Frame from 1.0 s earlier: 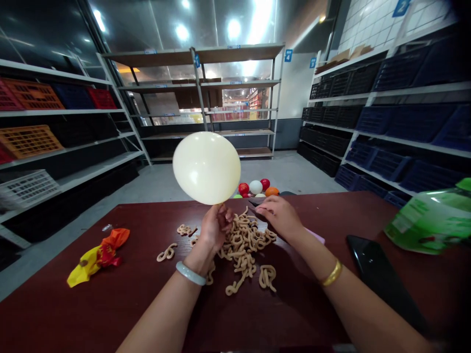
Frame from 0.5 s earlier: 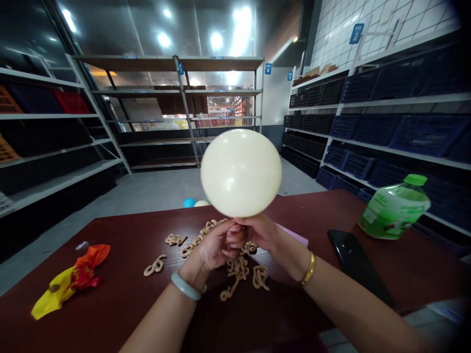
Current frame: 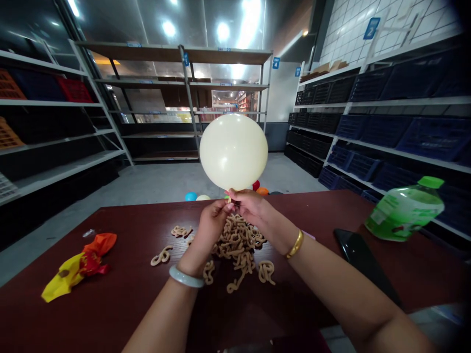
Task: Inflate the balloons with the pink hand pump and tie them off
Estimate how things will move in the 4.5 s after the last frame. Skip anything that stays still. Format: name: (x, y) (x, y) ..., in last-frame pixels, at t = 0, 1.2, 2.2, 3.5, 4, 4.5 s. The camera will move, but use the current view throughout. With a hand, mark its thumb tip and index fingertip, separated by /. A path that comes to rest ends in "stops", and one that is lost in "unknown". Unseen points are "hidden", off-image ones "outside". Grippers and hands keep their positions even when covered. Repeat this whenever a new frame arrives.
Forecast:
cream balloon: (234, 153) (185, 186) (194, 168) (217, 163) (229, 164) (215, 178)
tan curly balloon clip: hidden (225, 195) (211, 204) (210, 203) (209, 203) (213, 203)
left hand: (235, 204)/(234, 207) (197, 196)/(197, 200) (213, 196)/(215, 200) (219, 200)/(214, 205) (219, 203)/(214, 203) unknown
right hand: (225, 190)/(228, 191) (222, 186)/(227, 195) (207, 187)/(217, 193) (214, 200)/(217, 210) (211, 200)/(213, 203) (222, 208)/(221, 214)

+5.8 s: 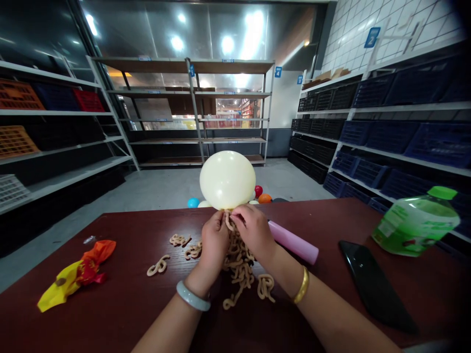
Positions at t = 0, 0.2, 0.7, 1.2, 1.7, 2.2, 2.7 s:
cream balloon: (227, 180) (226, 180) (220, 178) (220, 177) (218, 178) (216, 177) (232, 181)
tan curly balloon clip: (228, 220) (227, 220) (229, 221) (230, 222) (230, 219) (241, 221) hidden
left hand: (229, 214)/(234, 217) (228, 215)/(233, 215) (229, 217)/(234, 217) (232, 217)/(236, 216) (230, 215)/(235, 215) (241, 216)/(242, 219) (252, 221)/(246, 232)
right hand: (235, 214)/(232, 220) (233, 214)/(231, 218) (232, 216)/(233, 218) (233, 217)/(235, 218) (232, 215)/(233, 213) (241, 208)/(243, 212) (252, 200)/(252, 204)

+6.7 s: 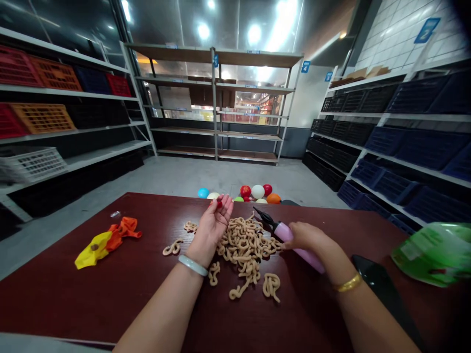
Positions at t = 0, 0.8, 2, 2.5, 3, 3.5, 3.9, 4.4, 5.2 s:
red balloon with gold print: (219, 202) (227, 205) (230, 203) (236, 204) (239, 203) (246, 202) (244, 203) (195, 191) (224, 194)
pink hand pump: (291, 238) (278, 230) (277, 227) (280, 225) (280, 228) (283, 231) (283, 233) (277, 232) (275, 231)
left hand: (217, 200)/(221, 196) (221, 200)/(225, 197) (231, 201)/(232, 198) (242, 206)/(244, 203) (237, 201)/(240, 200) (242, 203)/(247, 205) (243, 203)/(248, 201) (211, 190)/(211, 196) (238, 201)/(237, 207)
right hand: (283, 245)/(289, 233) (266, 236)/(270, 226) (262, 235)/(264, 221) (265, 234)/(266, 220) (260, 239)/(262, 223) (258, 242)/(259, 228) (257, 244)/(258, 229) (260, 244)/(261, 226) (259, 237)/(262, 223)

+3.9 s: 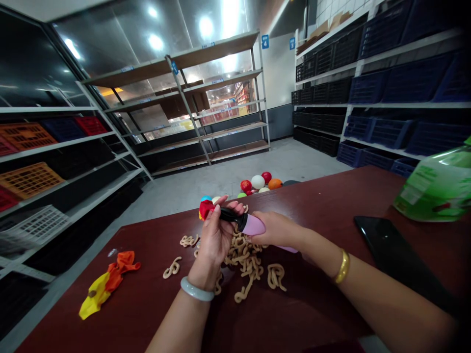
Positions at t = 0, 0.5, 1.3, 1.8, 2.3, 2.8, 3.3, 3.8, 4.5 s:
red balloon with gold print: (206, 209) (158, 211) (182, 207) (159, 214) (174, 207) (168, 215) (186, 210) (164, 213) (152, 212)
left hand: (220, 205)/(226, 202) (187, 202)/(190, 208) (213, 205)/(215, 211) (192, 204)/(194, 211) (209, 205)/(211, 210) (197, 207)/(198, 212) (218, 207)/(219, 212) (199, 206)/(199, 211) (192, 209)/(191, 213)
right hand: (250, 241)/(250, 225) (254, 239)/(253, 220) (251, 233)/(252, 217) (258, 233)/(259, 221) (247, 234)/(254, 221) (256, 240)/(259, 226) (249, 239)/(252, 224) (256, 237)/(260, 225) (255, 235)/(263, 223)

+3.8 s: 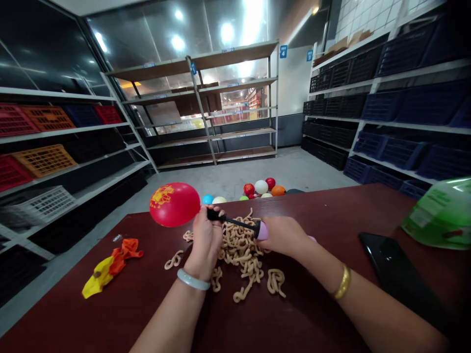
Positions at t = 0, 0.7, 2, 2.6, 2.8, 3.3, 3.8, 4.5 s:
red balloon with gold print: (174, 205) (163, 203) (176, 206) (183, 197) (158, 203) (179, 203) (177, 197) (194, 200)
left hand: (208, 203)/(207, 208) (200, 204)/(199, 208) (209, 205)/(210, 211) (217, 206)/(218, 211) (196, 203)/(196, 207) (217, 206)/(219, 211) (214, 204)/(214, 208) (229, 209)/(229, 214)

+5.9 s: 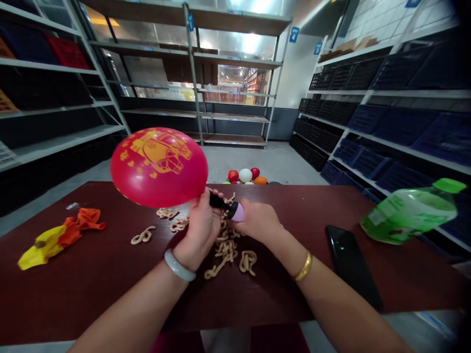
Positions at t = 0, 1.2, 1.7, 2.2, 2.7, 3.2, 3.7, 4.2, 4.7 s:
red balloon with gold print: (159, 168) (158, 162) (131, 162) (182, 168) (116, 169) (171, 176) (166, 175) (149, 163) (195, 161)
pink hand pump: (239, 213) (242, 212) (249, 212) (243, 213) (248, 210) (245, 214) (242, 216) (262, 203) (268, 205)
left hand: (211, 185)/(209, 190) (205, 184)/(206, 188) (184, 179)/(185, 183) (219, 192)/(219, 196) (175, 175)/(178, 180) (213, 190)/(216, 193) (211, 190)/(214, 192) (195, 186)/(196, 188) (218, 192)/(213, 200)
right hand: (232, 219)/(242, 208) (236, 218)/(244, 205) (243, 221)/(250, 210) (236, 221)/(244, 210) (245, 218)/(251, 209) (237, 224)/(246, 209) (236, 221)/(233, 201) (254, 208)/(258, 197) (254, 199)/(257, 196)

